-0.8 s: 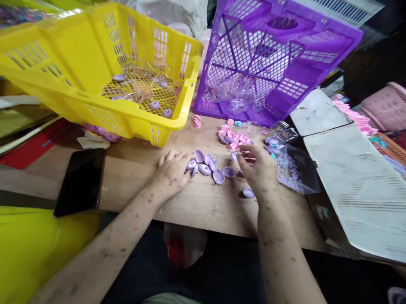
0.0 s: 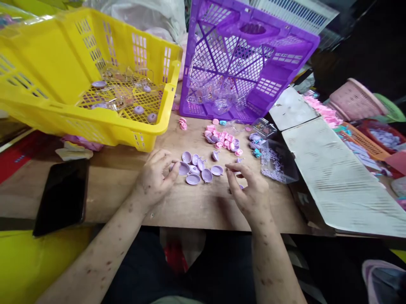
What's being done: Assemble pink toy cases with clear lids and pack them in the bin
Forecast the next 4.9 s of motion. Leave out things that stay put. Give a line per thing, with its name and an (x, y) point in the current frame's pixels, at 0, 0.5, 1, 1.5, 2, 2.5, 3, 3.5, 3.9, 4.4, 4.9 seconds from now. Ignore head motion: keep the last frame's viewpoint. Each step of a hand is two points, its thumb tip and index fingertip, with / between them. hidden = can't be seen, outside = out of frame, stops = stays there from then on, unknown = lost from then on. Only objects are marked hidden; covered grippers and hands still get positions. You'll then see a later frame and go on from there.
purple plastic shell pieces: (189, 174) (192, 188) (187, 187) (182, 182) (184, 188) (187, 188) (180, 181) (93, 51) (135, 114) stops
purple plastic shell pieces: (203, 166) (203, 166) (203, 166) (203, 166) (203, 166) (211, 165) (199, 159) (185, 158) (180, 162) (241, 122) hidden
left hand: (179, 163)/(181, 167) (190, 187)/(187, 190) (184, 186)/(193, 183) (171, 167)/(178, 164) (189, 192)/(194, 181) (198, 189)/(192, 186) (192, 179)/(187, 181) (122, 42)/(111, 67) (136, 84)/(115, 80) (111, 173)/(112, 162) (125, 164)/(121, 158)
right hand: (229, 171)/(225, 168) (220, 199)/(217, 189) (206, 199)/(204, 189) (222, 195)/(219, 186) (199, 199)/(198, 188) (211, 171)/(223, 156) (205, 165)/(206, 158) (173, 167)/(181, 156) (176, 161)/(177, 161) (230, 121)/(235, 123) (244, 148)/(253, 142)

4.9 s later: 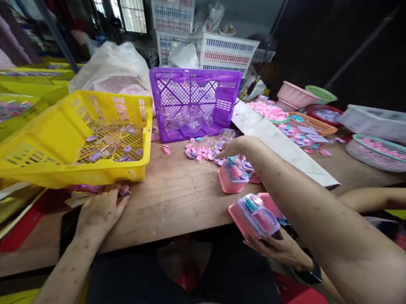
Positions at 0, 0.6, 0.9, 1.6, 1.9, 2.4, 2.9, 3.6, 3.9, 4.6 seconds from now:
pink toy case: (233, 175) (200, 181) (193, 177) (193, 177) (193, 177) (191, 172) (171, 202) (179, 197) (169, 203) (170, 209)
pink toy case: (255, 217) (255, 217) (255, 217) (255, 217) (224, 192) (219, 183) stops
clear plastic lid: hidden hidden hidden hidden hidden hidden hidden (169, 113) (170, 123) (176, 185)
left hand: (124, 196)/(120, 192) (152, 194)/(147, 186) (150, 196)/(150, 185) (183, 174)/(189, 165) (181, 171)/(173, 158) (199, 184)/(182, 162) (179, 220)/(164, 183) (181, 220)/(170, 182) (178, 226)/(166, 184) (177, 230)/(164, 186)
right hand: (214, 156)/(221, 150) (194, 182)/(185, 162) (207, 151)/(206, 150) (218, 158)/(217, 157) (222, 208)/(219, 177) (219, 191)/(216, 170) (176, 140)/(173, 139) (165, 110)/(167, 111) unknown

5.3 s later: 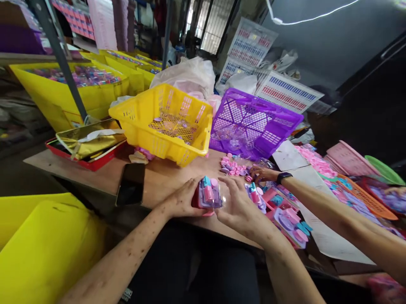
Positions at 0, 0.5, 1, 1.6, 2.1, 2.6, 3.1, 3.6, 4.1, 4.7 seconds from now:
pink toy case: (207, 196) (207, 195) (206, 194) (207, 193) (209, 192) (210, 192) (210, 194) (209, 193) (182, 181) (181, 185)
pink toy case: (255, 198) hidden hidden hidden hidden hidden hidden hidden (239, 202) (243, 201)
clear plastic lid: (214, 193) (209, 189) (208, 188) (209, 188) (208, 187) (209, 187) (207, 190) (212, 188) (184, 177) (182, 178)
right hand: (214, 209)/(216, 180) (203, 187)/(199, 169) (203, 189)/(196, 172) (203, 188)/(198, 175) (201, 188)/(198, 176) (202, 191)/(197, 176) (199, 186)/(199, 170) (210, 178)/(207, 168) (231, 194)/(234, 185) (257, 208)/(257, 194)

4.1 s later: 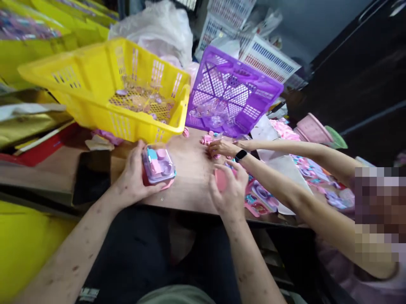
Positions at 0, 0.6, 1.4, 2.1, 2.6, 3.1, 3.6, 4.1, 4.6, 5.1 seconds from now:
pink toy case: (221, 180) (234, 181) (206, 183) (208, 182) (207, 184) stops
clear plastic lid: hidden hidden hidden hidden (238, 138) (216, 183) (216, 185) (219, 196) (212, 184) (211, 183)
left hand: (166, 183)/(146, 144) (196, 215)/(203, 200) (208, 196)/(197, 164) (199, 199)/(198, 164) (206, 199)/(200, 166) (211, 204)/(202, 167) (214, 206)/(204, 169) stops
right hand: (212, 175)/(215, 165) (238, 185)/(238, 171) (231, 174)/(225, 167) (217, 127)/(221, 126) (238, 135)/(233, 123) (214, 176)/(206, 158) (215, 199)/(209, 166) (221, 221)/(216, 174) (214, 165)/(214, 159) unknown

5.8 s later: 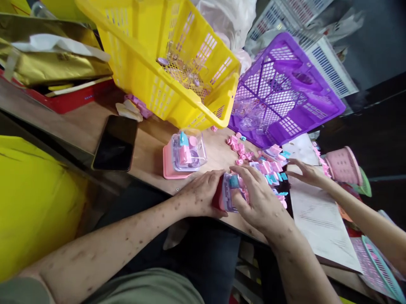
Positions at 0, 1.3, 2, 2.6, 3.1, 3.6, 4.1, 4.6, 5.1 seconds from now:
pink toy case: (230, 193) (228, 193) (233, 192) (232, 188) (192, 161) (195, 159) stops
pink toy case: hidden hidden hidden (272, 203) (272, 203) (272, 206) (245, 207) (242, 201) (242, 202)
clear plastic lid: (237, 191) (233, 188) (238, 189) (236, 187) (199, 153) stops
left hand: (225, 216)/(231, 171) (225, 214)/(228, 180) (225, 216)/(229, 170) (223, 210)/(225, 166) (192, 199)/(193, 200) (234, 213)/(239, 191) (235, 233)/(243, 184) (225, 216)/(237, 180) (233, 229)/(239, 182)
right hand: (236, 189)/(229, 169) (229, 186)/(220, 169) (237, 185)/(243, 162) (232, 176)/(224, 168) (226, 158)/(218, 146) (258, 208)/(261, 197) (268, 217)/(269, 205) (240, 123)/(241, 122) (236, 123)/(241, 126)

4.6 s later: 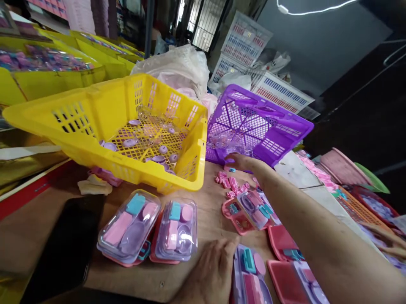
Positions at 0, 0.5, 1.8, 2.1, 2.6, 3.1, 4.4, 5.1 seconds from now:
pink toy case: (251, 277) (252, 281) (247, 288) (248, 287) (245, 281) (244, 280) (251, 290) (249, 285)
clear plastic lid: hidden hidden (256, 297) (255, 292) (248, 285) (247, 280) (256, 287) (257, 282)
left hand: (238, 303)/(237, 239) outside/(241, 242) outside/(236, 241) outside/(234, 239) outside/(236, 241) outside/(237, 242) outside/(236, 238) outside/(239, 246)
right hand: (223, 159)/(224, 157) (218, 161)/(225, 162) (239, 298)/(238, 252) (247, 284)/(245, 252) (246, 287)/(237, 249) (241, 286)/(233, 246) (219, 222)/(215, 211) (249, 241)/(243, 229)

